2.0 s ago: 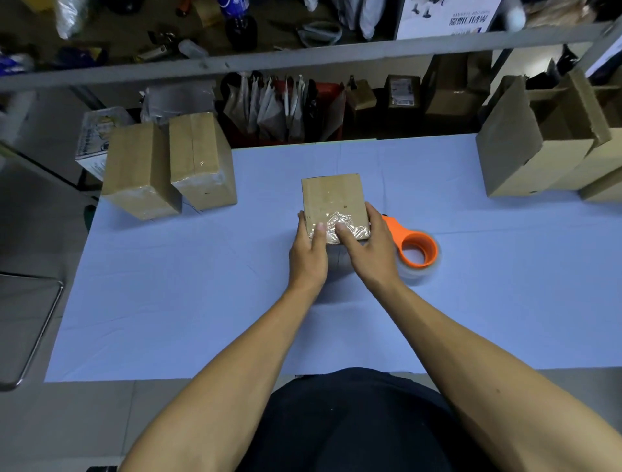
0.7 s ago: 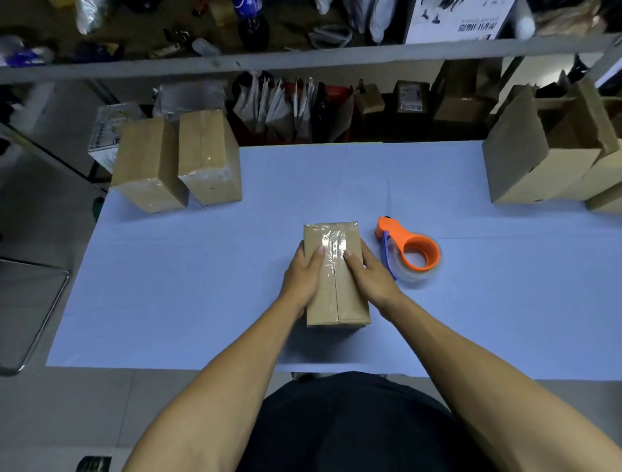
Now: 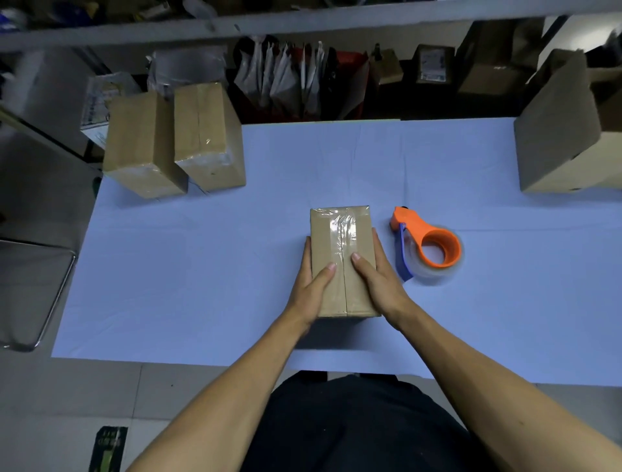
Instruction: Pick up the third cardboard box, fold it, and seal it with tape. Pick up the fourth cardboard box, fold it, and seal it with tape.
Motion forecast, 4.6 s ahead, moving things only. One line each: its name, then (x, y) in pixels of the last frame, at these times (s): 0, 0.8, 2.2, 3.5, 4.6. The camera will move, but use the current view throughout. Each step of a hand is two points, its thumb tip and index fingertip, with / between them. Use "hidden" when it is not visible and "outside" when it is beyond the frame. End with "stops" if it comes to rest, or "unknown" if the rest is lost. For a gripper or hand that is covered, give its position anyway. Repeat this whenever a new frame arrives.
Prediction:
taped brown cardboard box: (344, 261) (286, 149) (281, 135) stops
brown cardboard box with flaps: (573, 131) (573, 131) (573, 131) (566, 130) (392, 186)
left hand: (332, 265)/(319, 238) (277, 135)/(270, 126) (413, 184)/(416, 144) (598, 155)/(590, 120) (395, 204)/(389, 153)
right hand: (349, 252)/(364, 230) (289, 129)/(305, 117) (463, 216)/(492, 176) outside (428, 204)/(447, 159)

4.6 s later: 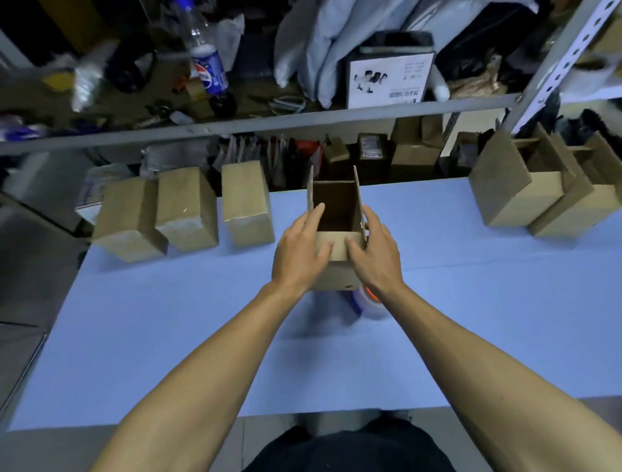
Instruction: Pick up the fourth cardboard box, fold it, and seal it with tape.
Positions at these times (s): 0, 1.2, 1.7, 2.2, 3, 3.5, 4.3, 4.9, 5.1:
brown cardboard box with flaps: (335, 232) (297, 276) (285, 271) (287, 272) (292, 271) (306, 274) (313, 274) (307, 276) (305, 276)
orange and blue tape dispenser: (369, 301) (369, 301) (369, 301) (369, 301) (369, 301) (371, 276) (359, 246) (372, 233) (327, 228)
left hand: (327, 241)/(318, 204) (287, 303)/(298, 237) (301, 263)/(305, 252) (290, 253)/(263, 244) (296, 255)/(281, 241) (317, 260)/(309, 238) (313, 268)/(303, 240) (276, 266)/(265, 255) (276, 264)/(266, 252)
right hand: (353, 239)/(362, 206) (320, 289)/(321, 251) (300, 270)/(301, 252) (294, 288)/(306, 257) (295, 275)/(316, 246) (350, 284)/(372, 267) (338, 252)/(364, 234) (358, 249)/(382, 224) (329, 248)/(333, 218)

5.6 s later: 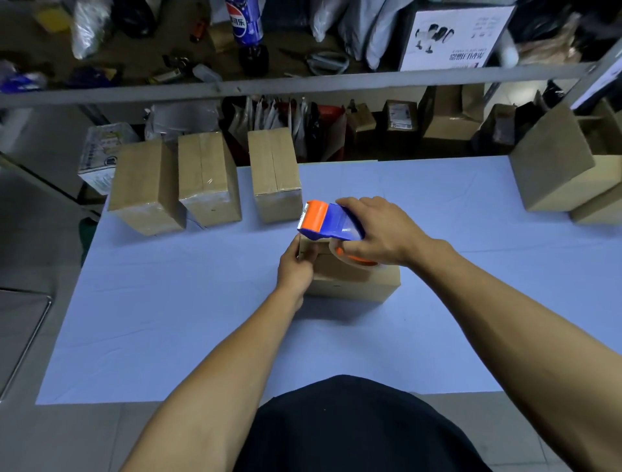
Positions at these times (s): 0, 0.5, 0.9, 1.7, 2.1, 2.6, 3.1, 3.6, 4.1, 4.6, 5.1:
brown cardboard box with flaps: (351, 271) (347, 273) (350, 269) (350, 269) (350, 269) (350, 269) (350, 269) (350, 269) (352, 266) (359, 269) (364, 265)
orange and blue tape dispenser: (337, 228) (326, 233) (331, 232) (335, 231) (330, 233) (338, 237) (361, 237) (358, 237) (356, 237) (357, 243) (408, 252)
left hand: (313, 241)/(317, 236) (315, 246)/(314, 243) (294, 212)/(306, 230) (307, 235)/(313, 238) (303, 234)/(307, 235) (260, 241)/(264, 244) (274, 255)/(280, 256) (286, 254)/(284, 255) (302, 255)/(299, 264) (302, 239)/(310, 251) (302, 240)/(309, 251)
right hand: (336, 241)/(339, 205) (332, 243)/(325, 204) (336, 239)/(331, 203) (343, 238)/(335, 200) (337, 243)/(328, 203) (343, 247)/(331, 209) (365, 246)/(355, 210) (363, 245)/(353, 210) (357, 246)/(348, 210) (357, 250)/(345, 216) (403, 258)/(392, 223)

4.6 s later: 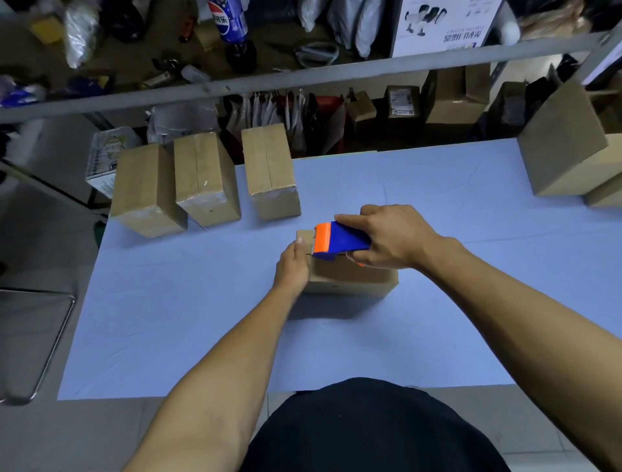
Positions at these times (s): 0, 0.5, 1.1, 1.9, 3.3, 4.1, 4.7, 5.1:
brown cardboard box with flaps: (347, 267) (351, 262) (365, 264) (384, 254) (368, 254) (361, 257) (357, 258) (356, 256)
orange and blue tape dispenser: (346, 240) (397, 247) (409, 251) (440, 258) (424, 258) stops
left hand: (295, 237)/(306, 248) (296, 238)/(305, 248) (361, 250)/(357, 222) (408, 291)/(388, 229) (402, 278)/(397, 230) (398, 279)/(397, 230) (396, 278)/(396, 232) (402, 275)/(398, 229)
right hand: (348, 247)/(334, 212) (394, 253)/(384, 218) (410, 259)/(402, 224) (440, 265)/(429, 230) (421, 263)/(427, 247) (414, 256)/(422, 251) (419, 266)/(435, 255) (415, 251)/(413, 251)

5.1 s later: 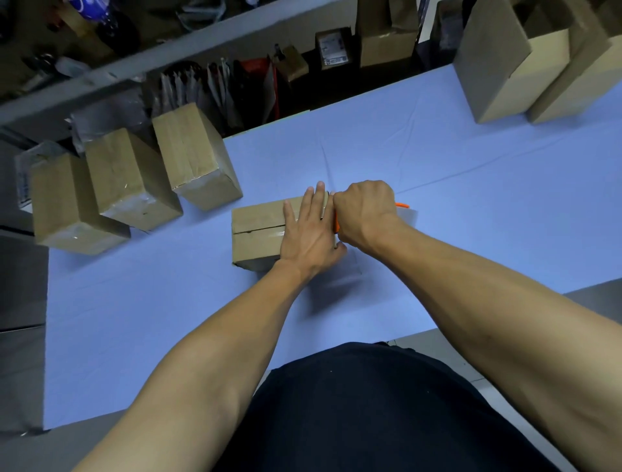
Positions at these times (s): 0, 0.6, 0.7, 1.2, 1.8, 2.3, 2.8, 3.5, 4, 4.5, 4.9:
brown cardboard box with flaps: (281, 233) (282, 239) (283, 244) (295, 269) (293, 265) (293, 265) (293, 265) (293, 265) (293, 265) (293, 265) (299, 262)
orange and blue tape dispenser: (362, 216) (363, 208) (368, 209) (368, 191) (322, 196) (322, 198) (323, 195) (342, 216) (339, 218) stops
left hand: (343, 240)/(330, 192) (345, 247)/(328, 223) (355, 246)/(328, 229) (331, 230)/(307, 196) (281, 167)/(288, 179) (285, 174)/(288, 182) (286, 188)/(289, 188) (262, 204)/(266, 203) (271, 197)/(276, 198) (271, 205)/(248, 199) (323, 252)/(299, 203)
right hand: (348, 212)/(347, 213) (350, 220)/(369, 203) (353, 218)/(371, 199) (374, 213)/(370, 176) (336, 220)/(327, 179) (324, 222)/(330, 177) (334, 218)/(334, 185) (340, 225)/(344, 193) (338, 226)/(345, 198) (343, 232)/(347, 203) (341, 233)/(349, 205)

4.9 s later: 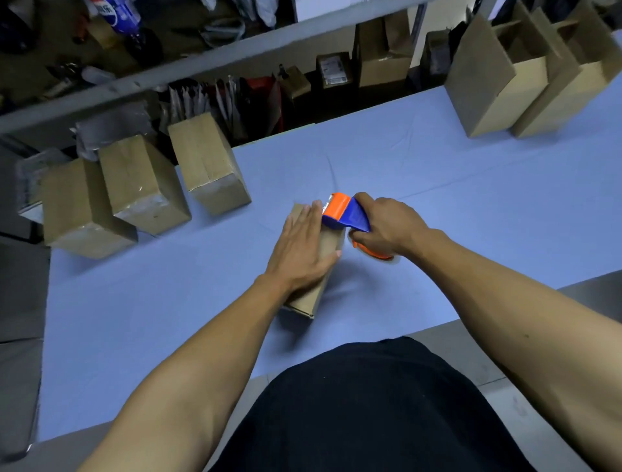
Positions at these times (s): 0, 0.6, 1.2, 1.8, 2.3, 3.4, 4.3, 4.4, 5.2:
brown cardboard box with flaps: (309, 261) (310, 261) (312, 266) (312, 265) (315, 265) (315, 270) (294, 207) (293, 208) (296, 213)
orange and blue tape dispenser: (353, 219) (404, 233) (380, 223) (370, 224) (382, 225) (362, 230) stops
left hand: (336, 248)/(314, 202) (332, 252)/(316, 206) (338, 249)/(311, 211) (339, 250)/(311, 213) (339, 249)/(311, 213) (299, 222)/(301, 223) (262, 200)/(268, 212) (260, 203)/(264, 217) (290, 225)/(269, 216)
right hand: (353, 230)/(360, 205) (380, 239)/(385, 199) (364, 225)/(377, 212) (362, 222)/(372, 211) (372, 232)/(387, 212) (350, 220)/(356, 237) (316, 181)/(316, 190) (314, 183)/(318, 195) (314, 215)/(318, 207)

